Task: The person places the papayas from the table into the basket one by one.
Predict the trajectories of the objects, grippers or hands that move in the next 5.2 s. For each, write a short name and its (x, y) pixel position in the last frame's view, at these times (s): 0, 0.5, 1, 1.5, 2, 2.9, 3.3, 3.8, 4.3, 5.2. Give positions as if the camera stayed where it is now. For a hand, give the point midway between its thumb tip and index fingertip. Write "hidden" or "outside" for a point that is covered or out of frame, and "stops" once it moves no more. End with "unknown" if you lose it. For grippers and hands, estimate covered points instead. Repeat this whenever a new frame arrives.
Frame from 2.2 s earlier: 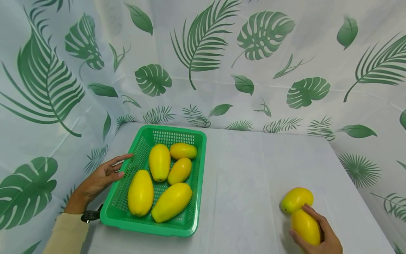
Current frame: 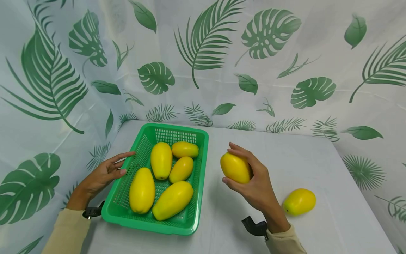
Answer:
yellow papaya: (235, 168) (218, 163) (200, 163) (185, 164) (176, 168) (165, 170) (164, 174) stops
right hand: (232, 164) (214, 160) (196, 161) (182, 165) (174, 171) (163, 173) (174, 164) (220, 153) (248, 154) (285, 169)

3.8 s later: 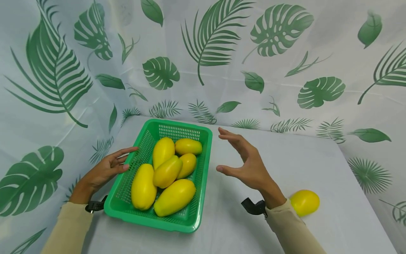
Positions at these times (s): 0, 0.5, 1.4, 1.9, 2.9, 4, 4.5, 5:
yellow papaya with a greenish tip: (304, 202) (304, 202) (304, 202) (304, 202) (304, 202) (281, 191) (278, 182) (270, 174)
right hand: (225, 152) (254, 154) (290, 170) (304, 179) (317, 195) (285, 184) (281, 176) (271, 169)

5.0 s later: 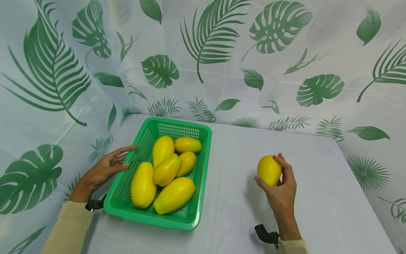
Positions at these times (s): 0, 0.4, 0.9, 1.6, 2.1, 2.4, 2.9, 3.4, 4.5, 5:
yellow papaya with a greenish tip: (269, 171) (259, 164) (245, 154) (229, 146) (219, 141) (215, 139) (206, 135) (198, 133) (185, 147) (185, 147)
right hand: (271, 166) (260, 160) (247, 150) (231, 143) (221, 139) (217, 137) (208, 134) (200, 133) (195, 138) (206, 139)

